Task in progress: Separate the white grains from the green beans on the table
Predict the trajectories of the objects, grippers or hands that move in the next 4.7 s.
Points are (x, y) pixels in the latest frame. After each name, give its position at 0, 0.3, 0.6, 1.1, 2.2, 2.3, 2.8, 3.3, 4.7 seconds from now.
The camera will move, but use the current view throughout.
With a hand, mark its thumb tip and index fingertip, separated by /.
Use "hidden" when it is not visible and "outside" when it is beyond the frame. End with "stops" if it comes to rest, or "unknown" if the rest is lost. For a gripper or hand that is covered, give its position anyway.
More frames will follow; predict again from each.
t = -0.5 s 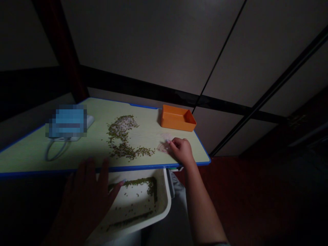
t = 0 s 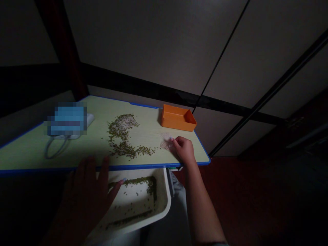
translucent pink plastic scraper: (167, 144) (166, 144) (165, 146) (162, 148) (160, 136) (154, 136) (157, 146) (166, 147) (165, 151)
right hand: (171, 139)/(173, 147) (172, 138)/(174, 146) (170, 140)/(173, 148) (167, 142)/(170, 149) (163, 131)/(168, 135) (158, 131)/(163, 134) (157, 140)/(161, 143) (170, 142)/(173, 148) (168, 145)/(172, 152)

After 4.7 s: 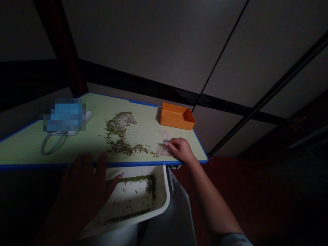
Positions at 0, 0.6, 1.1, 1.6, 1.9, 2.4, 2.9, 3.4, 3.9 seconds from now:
translucent pink plastic scraper: (163, 149) (160, 149) (158, 154) (155, 153) (164, 148) (161, 150) (162, 147) (163, 150) (161, 153)
right hand: (166, 143)/(169, 150) (163, 144)/(166, 149) (161, 147)/(165, 152) (159, 145)/(164, 154) (168, 140)/(172, 149) (166, 144)/(170, 151) (165, 142)/(169, 150) (165, 143)/(170, 152) (164, 146)/(169, 153)

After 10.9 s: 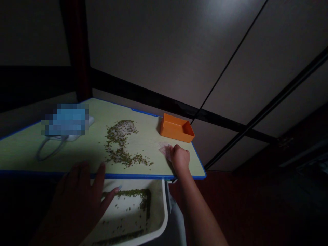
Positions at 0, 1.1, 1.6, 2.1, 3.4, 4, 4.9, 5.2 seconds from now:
translucent pink plastic scraper: (166, 151) (156, 147) (153, 148) (156, 156) (163, 154) (164, 156) (160, 156) (160, 155)
left hand: (114, 186)/(102, 166) (112, 185)/(104, 166) (108, 185)/(104, 164) (107, 186)/(104, 162) (110, 186)/(105, 162) stops
right hand: (171, 146)/(173, 151) (160, 141)/(162, 148) (158, 142)/(159, 149) (162, 148)/(164, 156) (168, 149)/(169, 157) (168, 151)/(171, 159) (164, 150)/(165, 157) (164, 150)/(165, 156)

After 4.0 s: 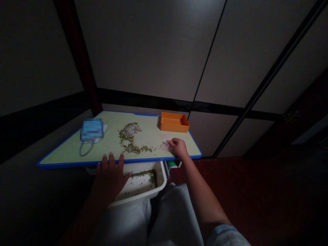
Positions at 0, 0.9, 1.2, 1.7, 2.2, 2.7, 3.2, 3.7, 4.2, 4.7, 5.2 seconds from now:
translucent pink plastic scraper: (165, 146) (162, 146) (162, 145) (159, 145) (160, 147) (159, 147) (159, 148) (158, 149) (159, 148) (159, 152) (158, 153)
right hand: (168, 141)/(171, 147) (165, 141)/(167, 146) (164, 140)/(167, 145) (161, 141)/(163, 144) (161, 143)/(164, 147) (160, 142)/(164, 147) (160, 144)/(163, 148) (159, 144)/(163, 148) (161, 143)/(165, 148) (160, 147)/(165, 151) (159, 147)/(164, 151)

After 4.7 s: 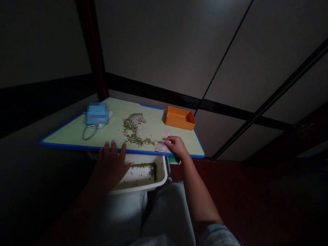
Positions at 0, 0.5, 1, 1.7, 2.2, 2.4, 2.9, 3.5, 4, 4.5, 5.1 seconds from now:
translucent pink plastic scraper: (161, 146) (160, 147) (161, 145) (159, 145) (154, 145) (155, 146) (167, 138) (167, 140) (167, 139) (165, 141) (168, 142)
right hand: (163, 141)/(167, 146) (162, 141)/(167, 146) (163, 139)/(167, 145) (161, 140)/(165, 145) (156, 140)/(160, 144) (156, 141)/(160, 146) (172, 132)/(173, 139) (171, 135)/(173, 141) (171, 133)/(173, 140) (168, 134)/(172, 141) (170, 137)/(174, 143)

